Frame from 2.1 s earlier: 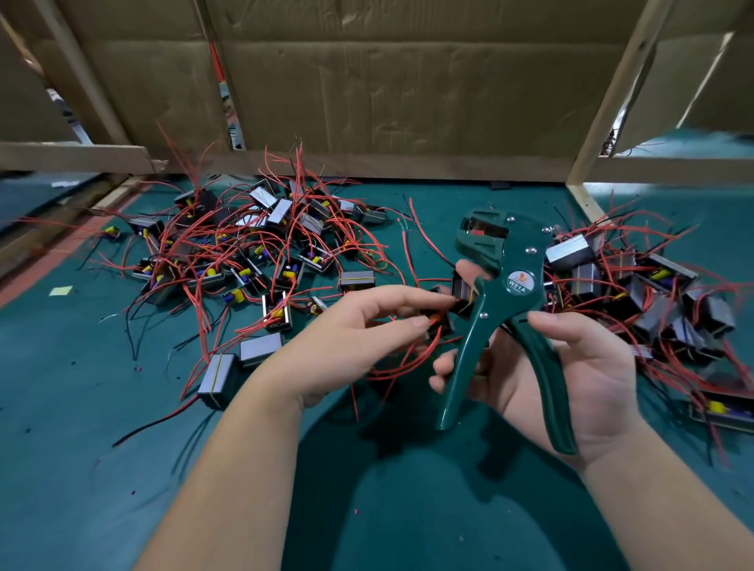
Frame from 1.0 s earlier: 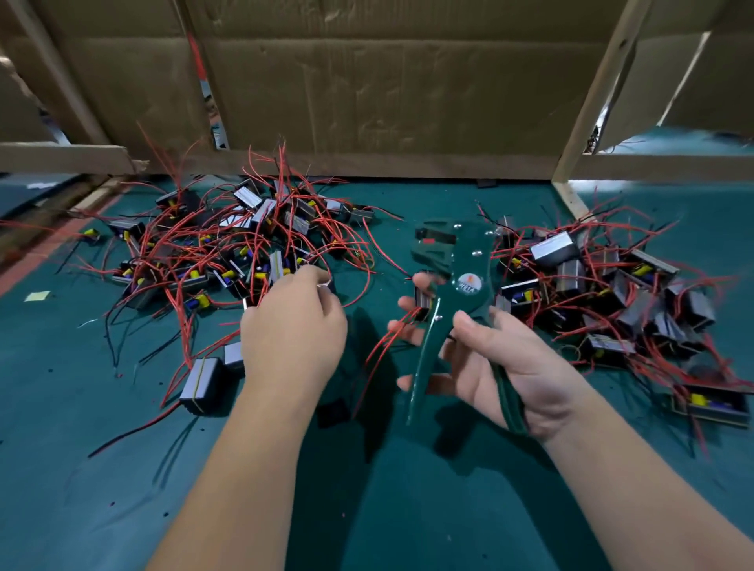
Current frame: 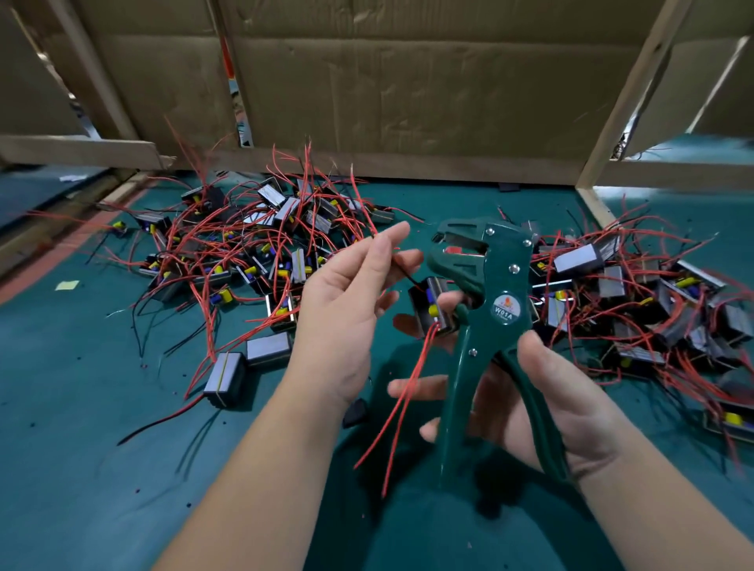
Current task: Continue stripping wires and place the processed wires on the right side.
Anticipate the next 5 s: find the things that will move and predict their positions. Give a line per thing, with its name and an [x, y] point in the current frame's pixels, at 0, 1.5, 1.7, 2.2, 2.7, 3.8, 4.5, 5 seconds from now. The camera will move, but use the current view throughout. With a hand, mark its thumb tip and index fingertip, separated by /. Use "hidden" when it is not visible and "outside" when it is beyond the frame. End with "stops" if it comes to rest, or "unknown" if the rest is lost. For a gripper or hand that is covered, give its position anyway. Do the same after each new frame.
green wire stripper: [495, 326] [550, 299] [551, 302] [486, 337] [509, 322] [488, 330] [554, 302] [469, 247]
small black module with wires: [429, 306] [388, 328] [373, 334] [353, 318] [369, 342] [365, 326] [434, 248] [424, 246]
left hand: [389, 244]/[415, 233] [430, 276]/[439, 283] [424, 272]/[421, 285] [395, 254]/[400, 265] [366, 226]/[410, 279] [334, 221]/[378, 265] [319, 297]/[330, 278] [314, 302]/[327, 263]
right hand: [491, 332]/[426, 308] [534, 339]/[457, 281] [539, 333]/[456, 287] [468, 376]/[420, 368] [502, 324]/[458, 342] [473, 367]/[415, 339] [531, 323]/[483, 281] [430, 268]/[411, 249]

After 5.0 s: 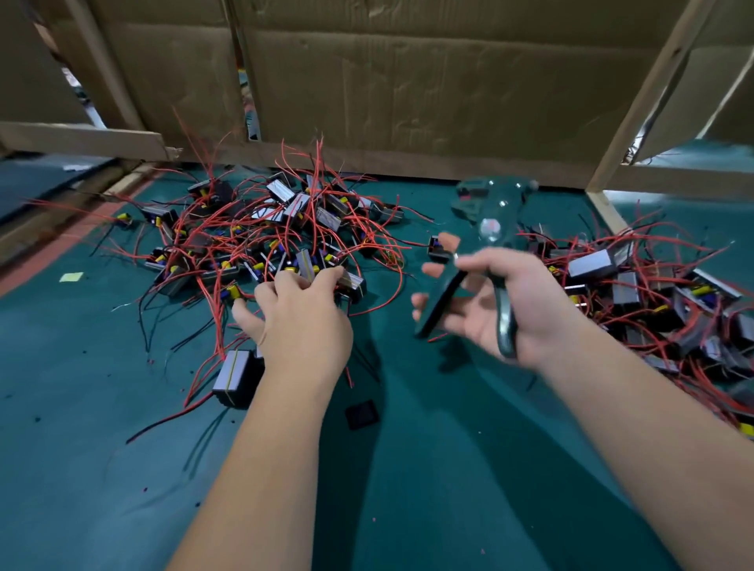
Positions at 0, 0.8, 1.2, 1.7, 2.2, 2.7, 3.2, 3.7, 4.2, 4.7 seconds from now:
green wire stripper: [485, 250] [523, 234] [523, 314] [553, 317] [541, 310] [527, 318] [498, 342] [497, 343] [517, 323] [505, 342]
small black module with wires: [441, 248] [484, 289] hidden hidden hidden hidden hidden hidden hidden hidden
small black module with wires: [350, 286] [365, 247] [378, 306] [386, 336] [411, 344] [371, 347] [370, 338] [371, 338] [394, 355] [375, 328]
left hand: [324, 301]/[337, 262] [378, 240]/[366, 243] [384, 264]/[404, 283] [400, 275]/[397, 334] [460, 296]/[457, 296] [423, 260]/[422, 261] [425, 262]/[424, 265] [425, 267]/[425, 270] [412, 249]/[417, 295] [417, 263]/[427, 266]
right hand: [445, 271]/[426, 250] [492, 248]/[473, 244] [518, 332]/[455, 289] [558, 352]/[472, 322] [556, 325]/[446, 288] [534, 356]/[453, 324] [483, 386]/[438, 372] [481, 356]/[444, 374] [516, 316]/[462, 340] [509, 362]/[447, 370]

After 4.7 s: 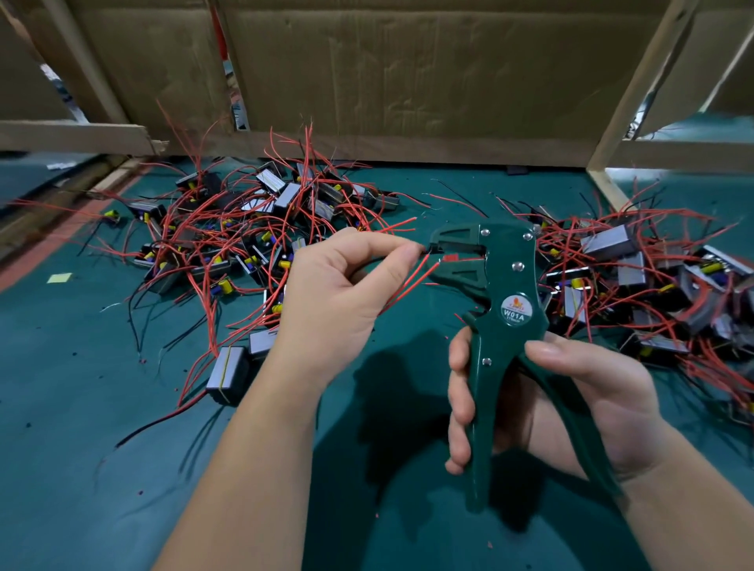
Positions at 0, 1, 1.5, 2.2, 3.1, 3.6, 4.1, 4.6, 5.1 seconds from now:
green wire stripper: [507, 327] [533, 297] [498, 318] [608, 270] [561, 288] [541, 294] [532, 297] [551, 289] [535, 299]
small black module with wires: [371, 318] [384, 322] [377, 336] [562, 279] stops
small black module with wires: [303, 256] [303, 256] [303, 256] [299, 255] [360, 207] [400, 271] [427, 361] [419, 356] [407, 356]
left hand: [412, 248]/[422, 250] [412, 247]/[435, 245] [388, 227]/[427, 250] [329, 284]/[322, 264] [370, 229]/[331, 212] [387, 234]/[407, 254] [453, 294]/[451, 319] [418, 304]/[449, 308] [444, 297]/[447, 306]
right hand: [511, 348]/[446, 359] [543, 290]/[475, 311] [503, 349]/[426, 332] [547, 293]/[554, 270] [529, 314]/[497, 267] [566, 317]/[466, 292] [547, 326]/[451, 295] [558, 317]/[473, 282] [549, 324]/[444, 292]

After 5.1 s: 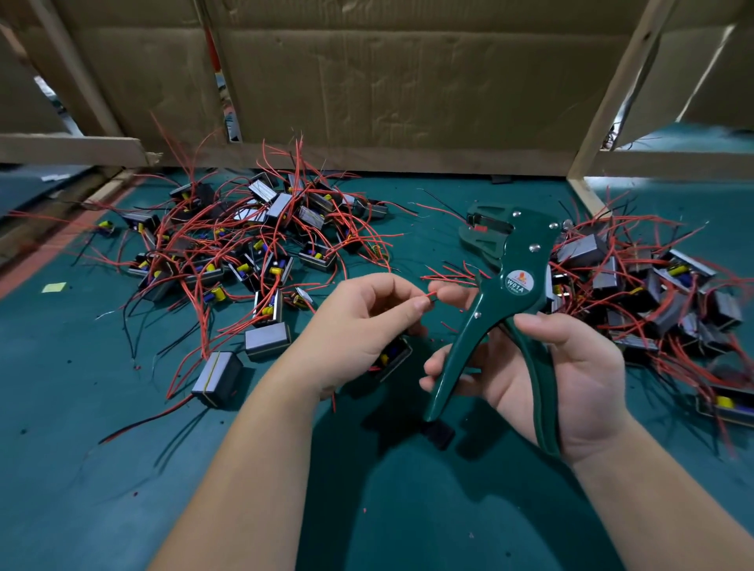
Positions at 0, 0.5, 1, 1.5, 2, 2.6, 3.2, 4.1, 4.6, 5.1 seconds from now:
green wire stripper: [507, 300] [534, 286] [468, 327] [472, 329] [483, 321] [467, 330] [457, 331] [443, 322] [569, 256] [509, 291]
small black module with wires: [391, 357] [362, 329] hidden hidden hidden hidden [383, 315] [493, 232] [581, 165] hidden
left hand: [428, 301]/[430, 309] [383, 259]/[388, 271] [392, 258]/[397, 271] [397, 266]/[398, 279] [381, 248]/[410, 273] [389, 261]/[374, 299] [362, 239]/[382, 262] [313, 304]/[304, 279] [308, 296]/[298, 279] [321, 265]/[332, 229]
right hand: [517, 323]/[425, 296] [532, 308]/[456, 270] [479, 360]/[407, 358] [456, 360]/[427, 363] [457, 342]/[450, 360] [472, 359]/[420, 369] [446, 375]/[384, 350] [418, 384]/[393, 332] [505, 289]/[506, 224] [495, 318]/[449, 262]

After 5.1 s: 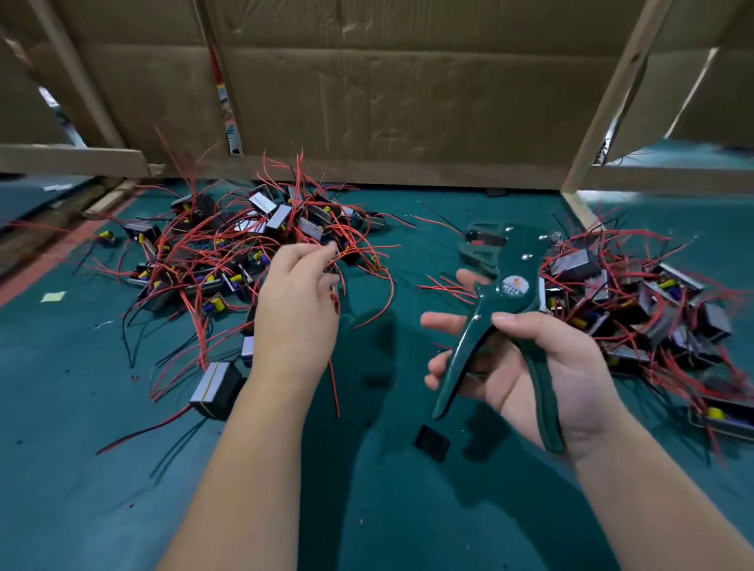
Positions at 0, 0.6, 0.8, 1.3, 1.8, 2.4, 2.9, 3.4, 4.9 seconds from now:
green wire stripper: [504, 304] [496, 307] [518, 299] [504, 305] [497, 309] [482, 322] [469, 335] [471, 343] [467, 347]
small black module with wires: [335, 239] [382, 262] [412, 264] [435, 275] [427, 289] [363, 321] hidden hidden hidden
left hand: [320, 276]/[332, 241] [386, 277]/[380, 292] [429, 297]/[419, 307] [440, 306]/[433, 308] [406, 270]/[401, 315] [376, 253]/[404, 262] [385, 272]/[384, 285] [386, 279]/[385, 290] [391, 277]/[376, 300]
right hand: [491, 330]/[446, 274] [507, 336]/[430, 283] [545, 319]/[447, 265] [530, 321]/[436, 274] [512, 337]/[423, 282] [489, 352]/[412, 310] [474, 373]/[412, 365] [458, 360]/[425, 386] [456, 354]/[419, 390]

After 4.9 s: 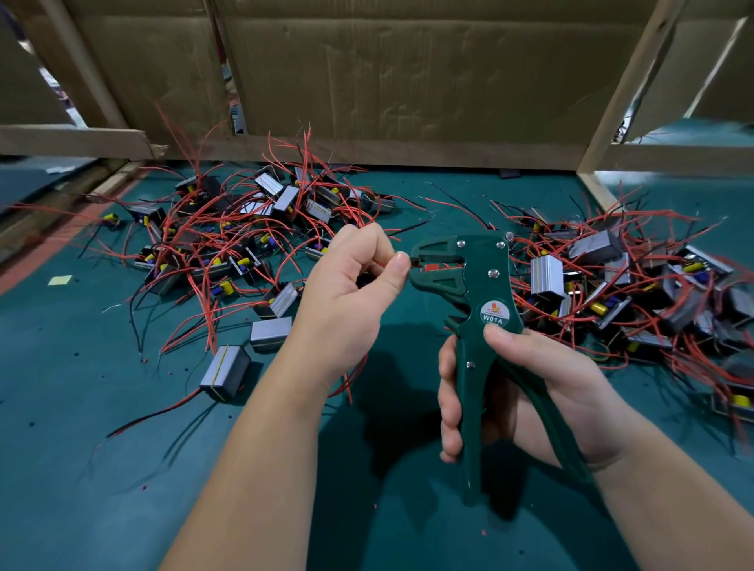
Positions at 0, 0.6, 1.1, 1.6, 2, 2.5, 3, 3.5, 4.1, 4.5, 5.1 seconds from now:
green wire stripper: [487, 330] [499, 317] [451, 327] [548, 280] [526, 290] [519, 296] [551, 281] [516, 301] [515, 297] [478, 322] [482, 328]
small black module with wires: [324, 251] [324, 251] [324, 251] [324, 251] [335, 240] [345, 229] [485, 282] [429, 317] [357, 293] hidden hidden
left hand: [405, 257]/[390, 282] [389, 238]/[402, 246] [313, 208]/[402, 216] [311, 284]/[310, 272] [296, 233]/[298, 236] [342, 226]/[348, 221] [418, 288]/[466, 265] [455, 280]/[460, 279] [368, 230]/[385, 229] [395, 247]/[402, 255] [403, 269]/[415, 253]
right hand: [477, 336]/[435, 374] [477, 303]/[458, 366] [431, 350]/[387, 348] [528, 292]/[488, 270] [514, 307]/[460, 268] [510, 313]/[450, 288] [582, 292]/[462, 255] [527, 324]/[442, 322] [513, 318]/[444, 293] [482, 347]/[421, 348] [468, 315]/[437, 363]

